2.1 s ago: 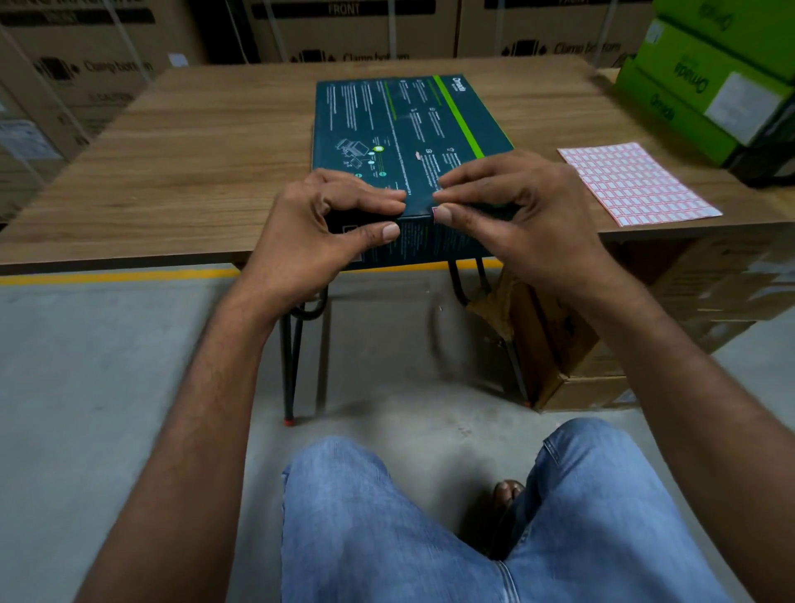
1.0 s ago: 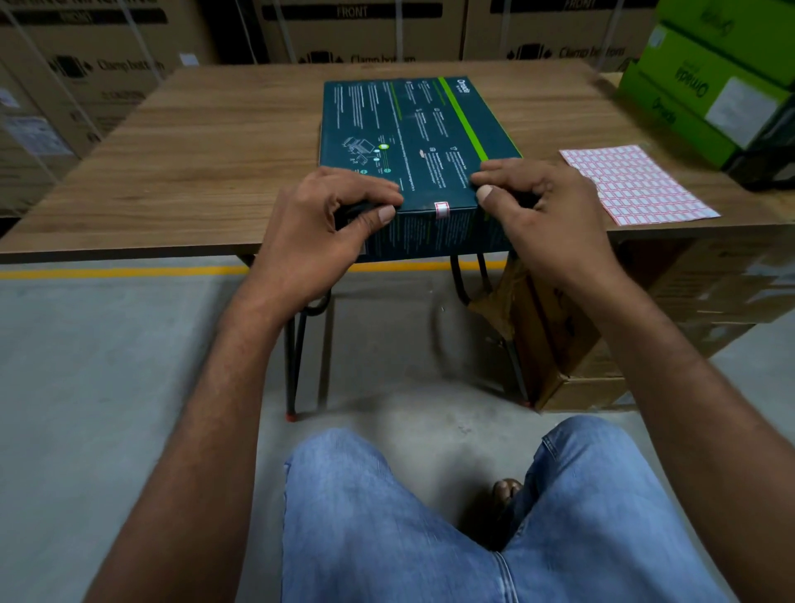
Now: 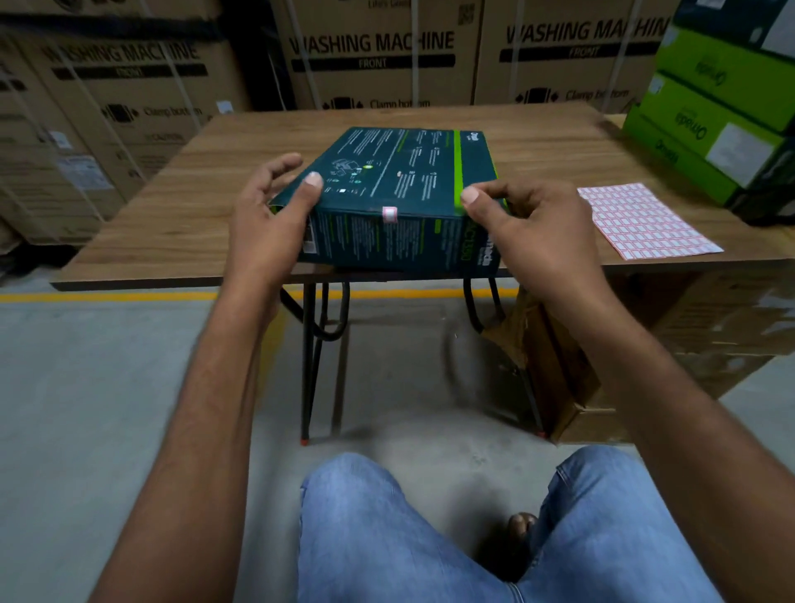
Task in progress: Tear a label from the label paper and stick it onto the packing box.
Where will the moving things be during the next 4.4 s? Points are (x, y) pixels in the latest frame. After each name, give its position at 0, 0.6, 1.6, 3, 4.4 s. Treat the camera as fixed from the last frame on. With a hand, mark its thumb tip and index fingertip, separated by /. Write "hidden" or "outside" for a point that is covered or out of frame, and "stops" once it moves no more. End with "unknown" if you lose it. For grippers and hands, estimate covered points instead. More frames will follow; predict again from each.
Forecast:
dark teal Omada packing box: (400, 189) (363, 216) (357, 217) (360, 212) (422, 205)
left hand: (309, 180)/(299, 156) (275, 192)/(282, 183) (260, 272)/(264, 235) (359, 235)/(345, 232) (418, 272)/(420, 228)
right hand: (466, 191)/(465, 207) (422, 215)/(410, 208) (419, 249)/(395, 219) (421, 208)/(442, 184) (479, 269)/(476, 229)

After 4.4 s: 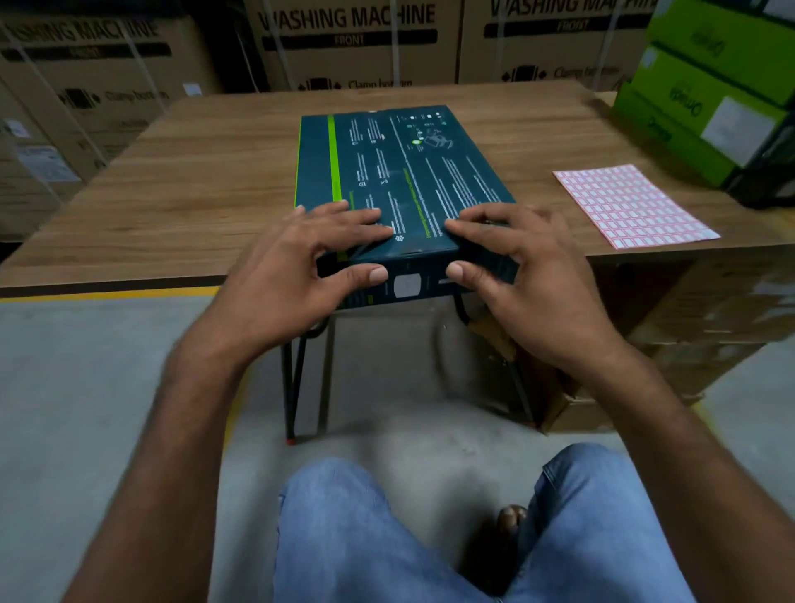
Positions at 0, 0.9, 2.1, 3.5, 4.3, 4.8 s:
dark teal Omada packing box: (395, 193) (403, 184) (488, 183) stops
left hand: (384, 269)/(388, 219) (414, 244)/(410, 219) (696, 223)/(691, 220) (684, 228)/(683, 223) (707, 257)/(693, 243) (706, 250)/(697, 240)
right hand: (455, 265)/(451, 219) (493, 243)/(489, 212) (748, 218)/(737, 213) (706, 228)/(705, 228) (722, 265)/(715, 251) (713, 272)/(717, 253)

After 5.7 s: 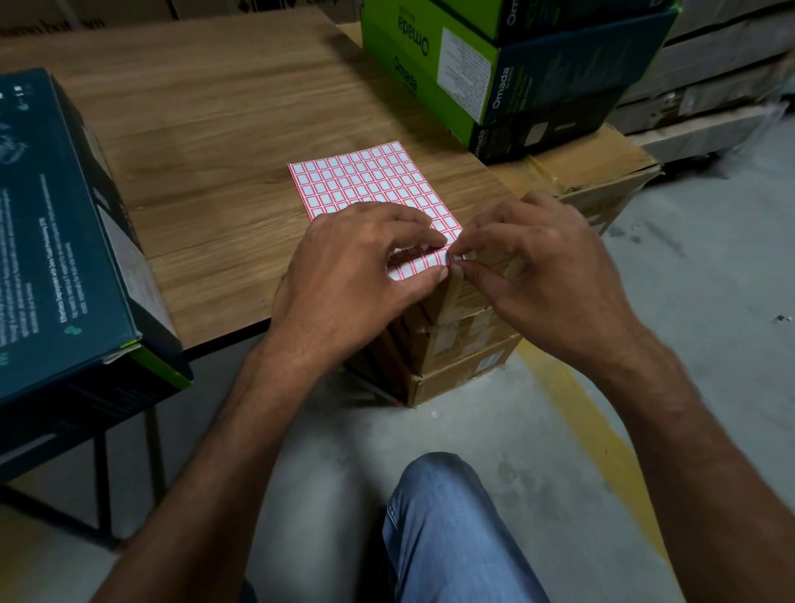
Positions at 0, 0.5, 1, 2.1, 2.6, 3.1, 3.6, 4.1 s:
sheet of red-bordered labels: (370, 201) (370, 202) (381, 208) (215, 226) (164, 280) (112, 304) (86, 339) (63, 389)
left hand: (445, 263)/(440, 235) (425, 247)/(426, 231) (365, 131)/(367, 72) unknown
right hand: (460, 268)/(459, 247) (459, 229)/(477, 233) (447, 177)/(455, 140) unknown

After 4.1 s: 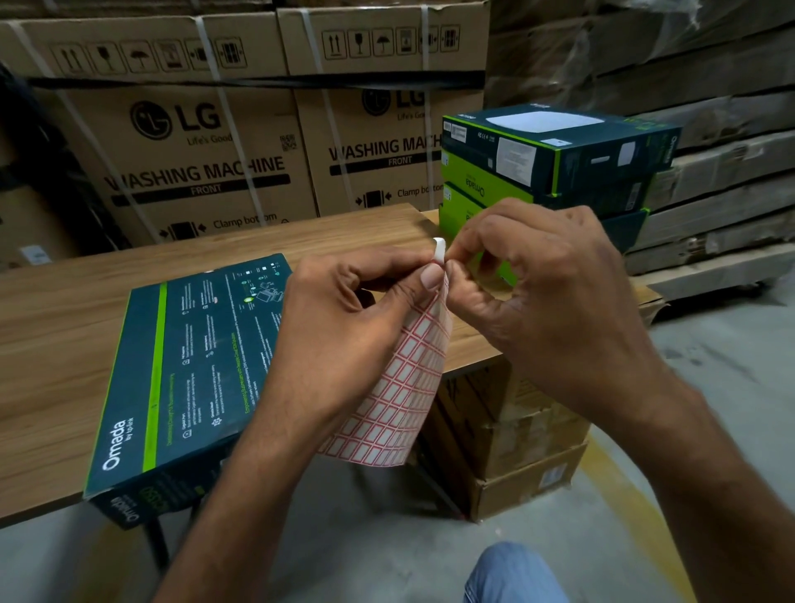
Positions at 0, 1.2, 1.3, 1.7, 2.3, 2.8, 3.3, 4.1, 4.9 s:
sheet of red-bordered labels: (400, 370) (415, 363) (417, 360) (440, 349) (474, 343) (460, 353) (472, 332) stops
small red-bordered white label: hidden (454, 257) (458, 256) (479, 249) (526, 250) (509, 272) (506, 289) (295, 420) (248, 436)
left hand: (434, 275)/(438, 250) (434, 275)/(440, 251) (433, 273)/(442, 250) (433, 266)/(438, 243) (459, 273)/(461, 256) (437, 289)/(434, 285) (425, 285)/(432, 262) (183, 415)/(191, 403) (215, 448)/(214, 426)
right hand: (452, 262)/(459, 261) (459, 261)/(471, 263) (461, 260)/(475, 262) (495, 251)/(489, 259) (538, 250)/(536, 258) (517, 274)/(518, 281) (517, 291)/(512, 297) (315, 423)/(317, 431) (273, 415)/(283, 422)

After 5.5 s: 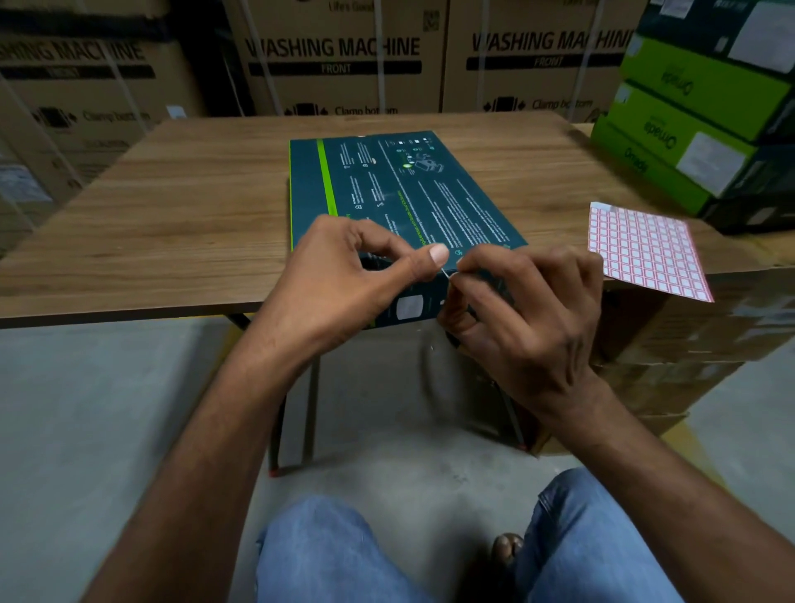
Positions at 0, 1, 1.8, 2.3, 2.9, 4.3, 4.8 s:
left hand: (443, 242)/(426, 273) (442, 255)/(432, 264) (437, 264)/(429, 270) (408, 280)/(402, 268) (408, 281)/(403, 273) (410, 278)/(424, 258) (409, 279)/(418, 261)
right hand: (470, 267)/(472, 273) (463, 294)/(472, 278) (447, 275)/(451, 275) (443, 282)/(442, 283) (438, 270)/(439, 274) (448, 284)/(451, 296) (451, 268)/(451, 252)

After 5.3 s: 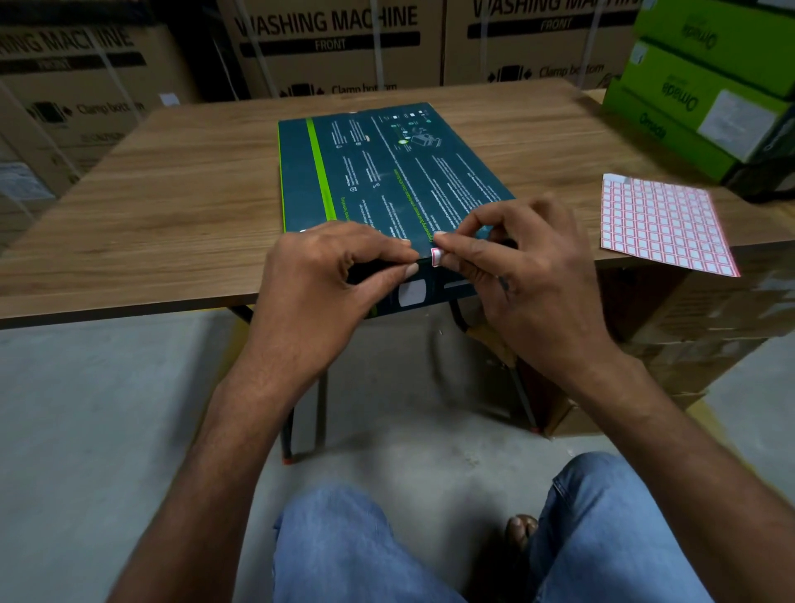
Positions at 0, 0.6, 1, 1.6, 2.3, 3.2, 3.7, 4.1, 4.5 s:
right hand: (451, 248)/(446, 230) (445, 252)/(447, 239) (448, 249)/(449, 244) (444, 252)/(446, 250) (438, 250)/(442, 245) (454, 243)/(455, 216) (440, 260)/(433, 227) (439, 252)/(434, 237) (446, 256)/(438, 235)

